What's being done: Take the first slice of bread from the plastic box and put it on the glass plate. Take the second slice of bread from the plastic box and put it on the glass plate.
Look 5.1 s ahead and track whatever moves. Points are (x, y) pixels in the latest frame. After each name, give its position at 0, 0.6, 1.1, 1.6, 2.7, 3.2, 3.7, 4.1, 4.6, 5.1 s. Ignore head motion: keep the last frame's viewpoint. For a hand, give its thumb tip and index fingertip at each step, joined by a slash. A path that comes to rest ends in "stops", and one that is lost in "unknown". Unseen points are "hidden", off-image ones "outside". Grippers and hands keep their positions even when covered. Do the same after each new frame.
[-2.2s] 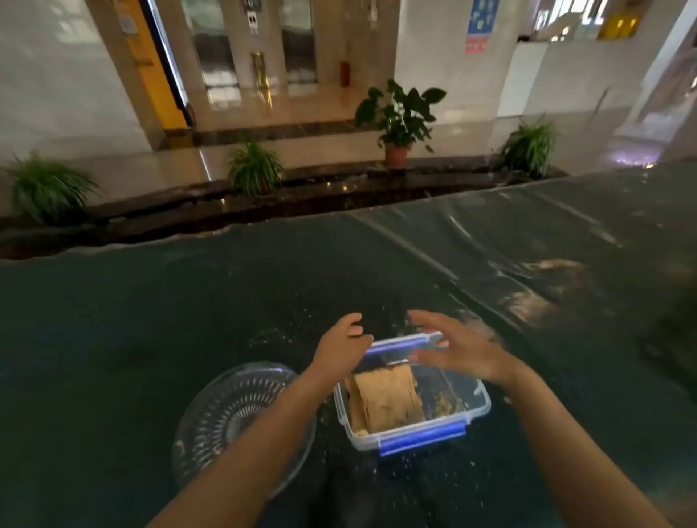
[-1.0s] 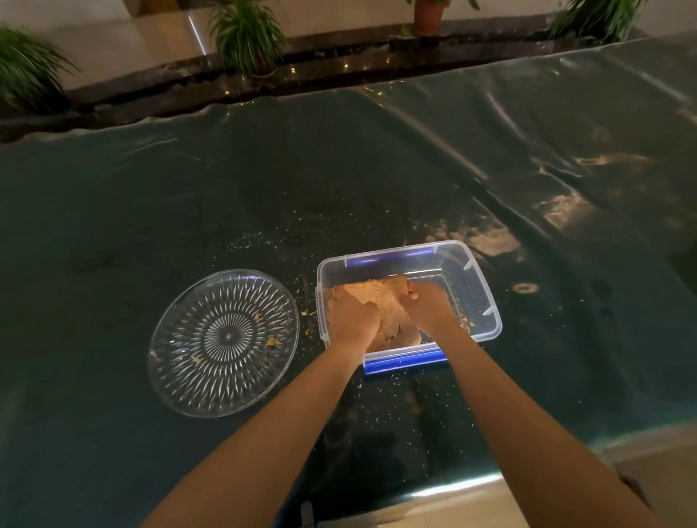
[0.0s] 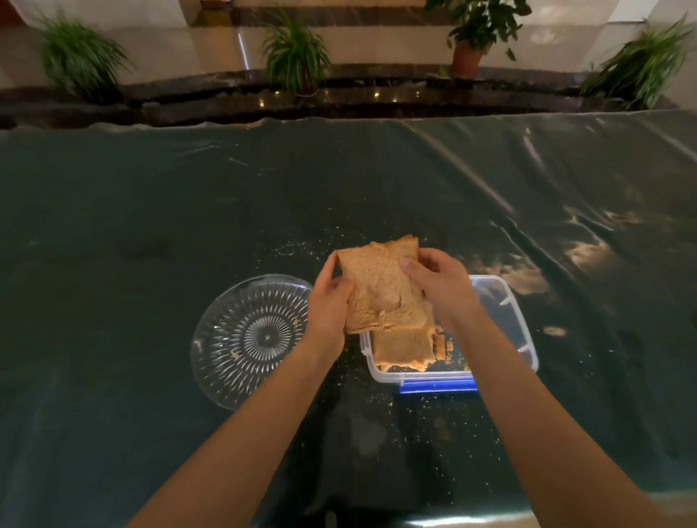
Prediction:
slice of brown bread: (382, 285) (262, 305) (262, 312) stops
slice of brown bread: (403, 344) (403, 344) (403, 344) (403, 344) (407, 334) (420, 340) (431, 326) (427, 290) (333, 255) (253, 304)
left hand: (350, 276)/(342, 254) (240, 304)/(230, 287) (241, 317)/(239, 293) (266, 281)/(253, 257) (408, 324)/(377, 313) (403, 322)/(400, 321) (408, 300)/(410, 305) (405, 264)/(403, 261) (307, 241)/(312, 230) (230, 299)/(244, 285)
right hand: (403, 257)/(403, 251) (282, 281)/(282, 288) (283, 292)/(281, 289) (309, 267)/(315, 264) (444, 316)/(439, 314) (432, 317)/(436, 318) (445, 303)/(445, 306) (445, 270)/(444, 263) (355, 232)/(361, 219) (272, 278)/(281, 268)

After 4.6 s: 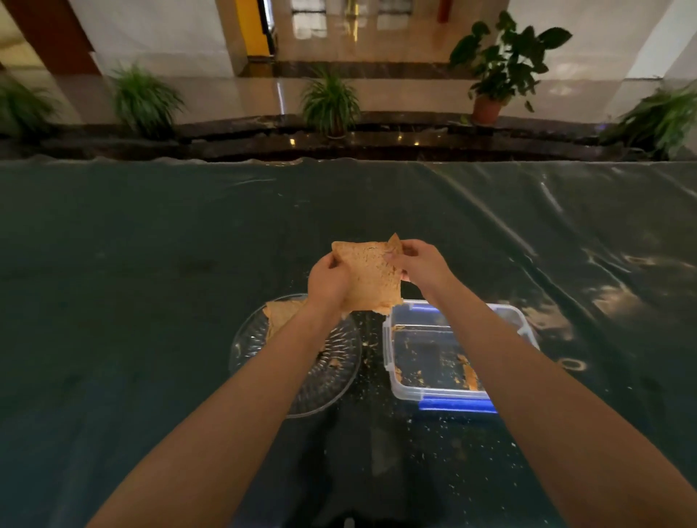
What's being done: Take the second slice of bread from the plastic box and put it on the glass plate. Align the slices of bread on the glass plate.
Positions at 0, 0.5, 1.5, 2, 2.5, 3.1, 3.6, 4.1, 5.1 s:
slice of brown bread: (367, 275) (291, 316) (294, 327) (294, 322) (293, 332) (295, 331) (297, 337) stops
left hand: (344, 263)/(348, 254) (271, 311)/(284, 300) (282, 327)/(275, 314) (281, 325)/(268, 305) (282, 337)/(279, 327) (279, 336)/(273, 318) (285, 345)/(284, 334) (278, 341)/(275, 329) (274, 342)/(270, 328)
right hand: (386, 257)/(391, 247) (309, 295)/(315, 287) (307, 319)/(321, 308) (306, 318)/(319, 301) (309, 327)/(320, 310) (308, 326)/(318, 312) (314, 329)/(323, 311) (308, 328)/(318, 318) (312, 332)/(327, 314)

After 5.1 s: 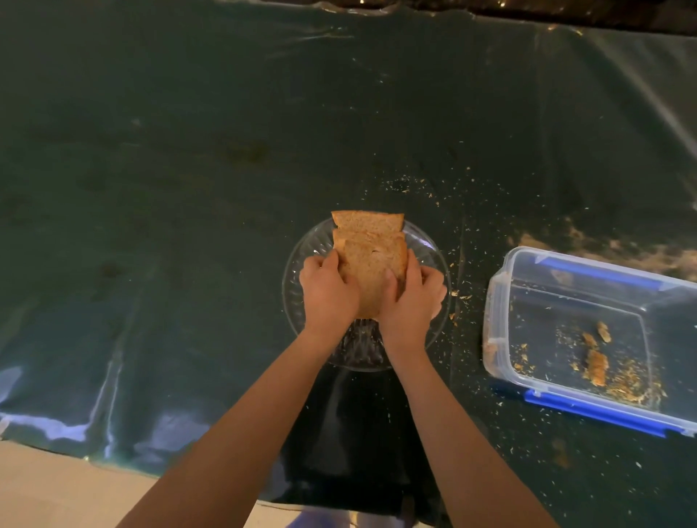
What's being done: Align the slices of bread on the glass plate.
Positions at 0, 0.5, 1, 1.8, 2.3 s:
slice of brown bread: (369, 277) (370, 297) (369, 304) (365, 313) (365, 317)
left hand: (340, 273)/(336, 253) (343, 293)/(338, 269) (342, 297)/(341, 273) (344, 291)/(331, 261) (349, 301)/(333, 262)
right hand: (391, 269)/(413, 248) (392, 290)/(408, 272) (391, 295)/(404, 276) (385, 293)/(413, 268) (382, 295)/(402, 266)

